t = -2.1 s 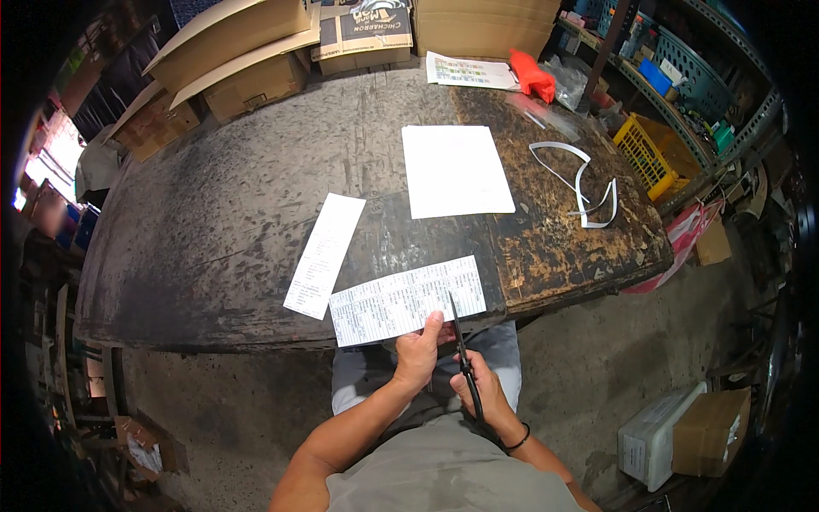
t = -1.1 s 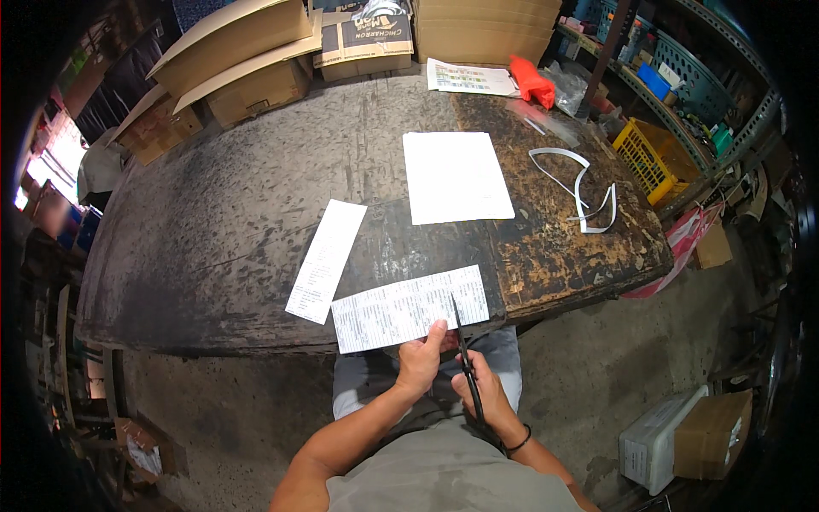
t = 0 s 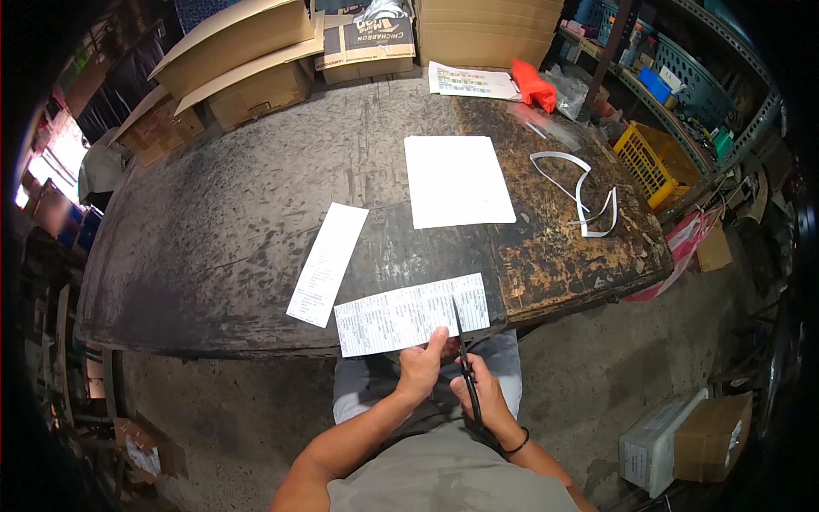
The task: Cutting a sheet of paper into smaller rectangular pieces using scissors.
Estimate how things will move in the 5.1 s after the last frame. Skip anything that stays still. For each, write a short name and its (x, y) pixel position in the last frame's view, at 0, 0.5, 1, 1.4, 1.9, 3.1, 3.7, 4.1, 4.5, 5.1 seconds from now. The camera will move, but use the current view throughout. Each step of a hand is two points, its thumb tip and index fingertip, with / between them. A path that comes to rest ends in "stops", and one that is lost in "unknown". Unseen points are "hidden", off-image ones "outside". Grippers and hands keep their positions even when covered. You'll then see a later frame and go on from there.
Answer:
black scissors: (465, 358) (464, 357) (465, 356) (464, 353) (460, 352) (459, 350) (458, 348) (458, 346) (464, 343) (482, 311)
printed paper strip: (412, 315) (412, 318) (414, 321) (411, 319) (409, 319) (404, 322) (404, 320) (397, 322) (387, 329) (381, 336)
left hand: (443, 329)/(445, 325) (443, 333)/(445, 329) (444, 336)/(445, 332) (444, 335)/(444, 329) (441, 334)/(438, 327) (439, 335)/(436, 328) (438, 333)/(438, 328) (439, 333)/(435, 327) (429, 339)/(430, 333) (396, 345)/(400, 339)
right hand: (451, 380)/(462, 360) (450, 378)/(462, 357) (451, 375)/(462, 353) (450, 374)/(461, 351) (448, 372)/(459, 350) (444, 367)/(452, 346) (443, 363)/(452, 345) (443, 361)/(452, 345) (449, 359)/(452, 341) (458, 336)/(468, 307)

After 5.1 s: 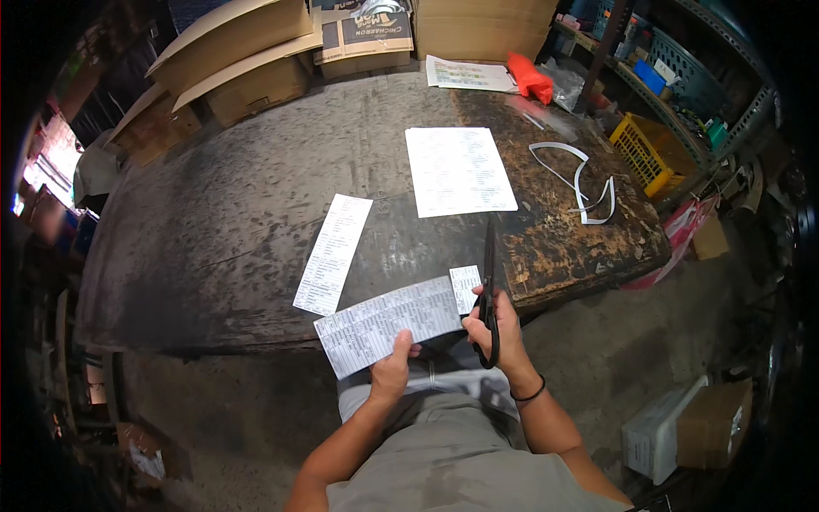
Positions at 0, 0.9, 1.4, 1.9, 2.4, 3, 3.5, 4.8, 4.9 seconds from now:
black scissors: (489, 297) (499, 381) (455, 350) (443, 346) stops
printed paper strip: (389, 325) (385, 311) (389, 293) stops
left hand: (404, 333)/(407, 328) (401, 319)/(410, 321) (409, 301)/(410, 292) (403, 303)/(404, 295) (401, 303)/(400, 296) (405, 305)/(405, 295) stops
right hand: (466, 322)/(474, 293) (483, 408)/(493, 380) (443, 372)/(449, 347) stops

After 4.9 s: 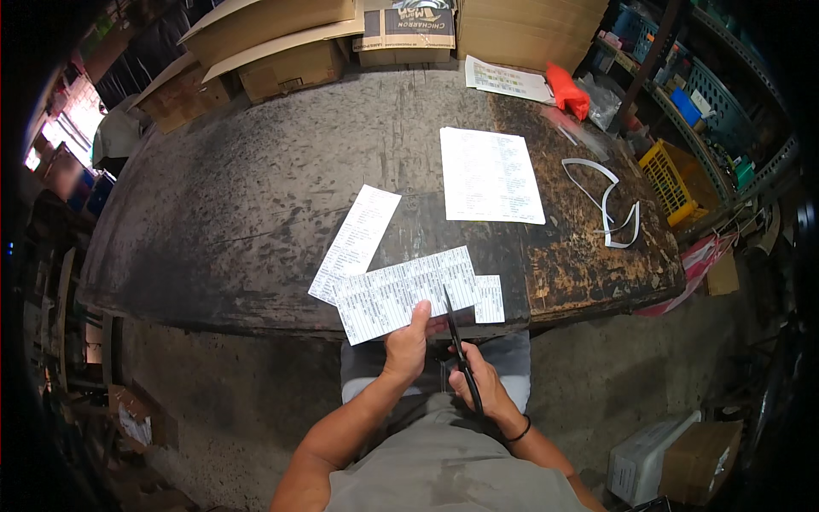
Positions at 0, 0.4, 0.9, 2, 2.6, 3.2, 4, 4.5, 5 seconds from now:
printed paper strip: (406, 294) (407, 294) (408, 295) (411, 297) (411, 299) (413, 300) (414, 308) (411, 313) (407, 313)

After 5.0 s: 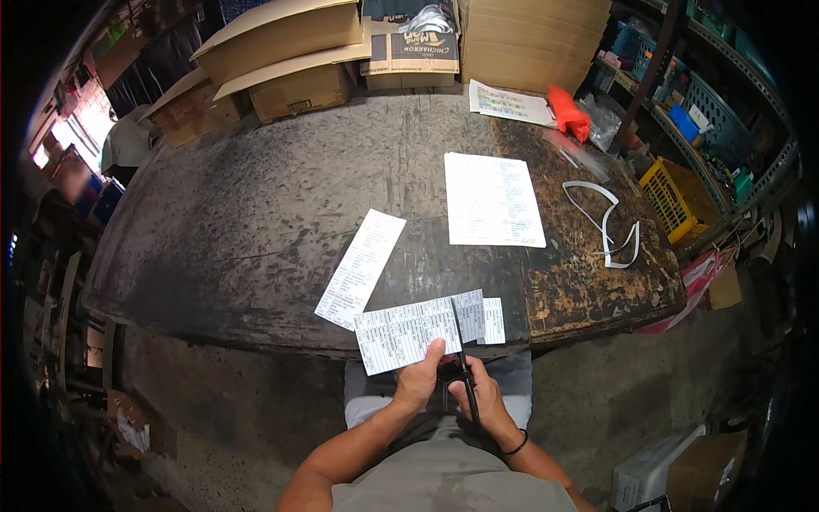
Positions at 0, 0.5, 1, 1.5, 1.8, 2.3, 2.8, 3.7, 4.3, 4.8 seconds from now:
black scissors: (465, 365) (464, 361) (466, 357) (484, 339) (494, 324) (464, 372) (456, 367) (470, 371) (513, 375) (569, 345)
printed paper strip: (411, 334) (409, 331) (392, 332) (411, 345) (419, 334) (404, 299) (414, 303) (379, 265) (390, 187) (391, 184)
left hand: (440, 343)/(440, 338) (441, 341)/(438, 333) (423, 335)/(428, 334) (442, 354)/(446, 348) (422, 347)/(427, 339) (407, 311)/(404, 299) (418, 314)/(423, 307) (384, 280)/(387, 281) (397, 182)/(402, 189) (545, 402)/(546, 400)
right hand: (450, 384)/(460, 360) (449, 377)/(459, 356) (454, 374)/(458, 357) (462, 356)/(475, 329) (471, 344)/(483, 317) (451, 391)/(459, 367) (442, 391)/(453, 364) (463, 394)/(461, 371) (511, 387)/(502, 368) (562, 345)/(561, 332)

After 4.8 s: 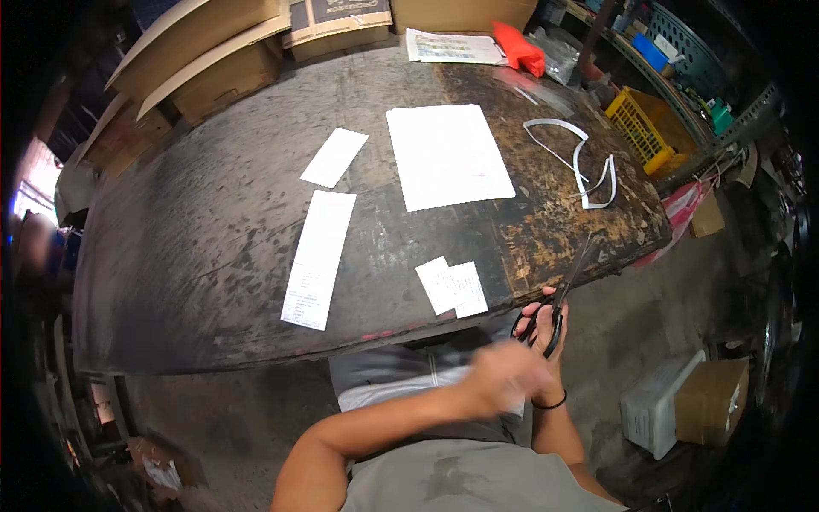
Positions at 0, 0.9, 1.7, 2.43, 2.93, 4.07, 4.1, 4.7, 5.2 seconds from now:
black scissors: (557, 303) (591, 293) (614, 297) (577, 342) (542, 344) (552, 327) (552, 330) (537, 333) hidden
printed paper strip: (319, 259) (319, 259) (319, 259) (317, 261) (332, 272) (348, 297) stops
left hand: (541, 375)/(540, 372) (571, 435)/(579, 421) (565, 452)/(575, 435) (321, 309)/(288, 288) (336, 326)/(301, 296) (268, 322)/(269, 326) (272, 319)/(273, 323) (290, 323)/(285, 326) (286, 334)/(281, 335)
right hand: (550, 306)/(546, 289) (580, 282)/(584, 272) (597, 288)/(604, 280) (568, 337)/(586, 327) (524, 344)/(545, 330) (536, 330)/(549, 326) (538, 331)/(551, 327) (539, 332)/(534, 327) (536, 308)/(529, 302)

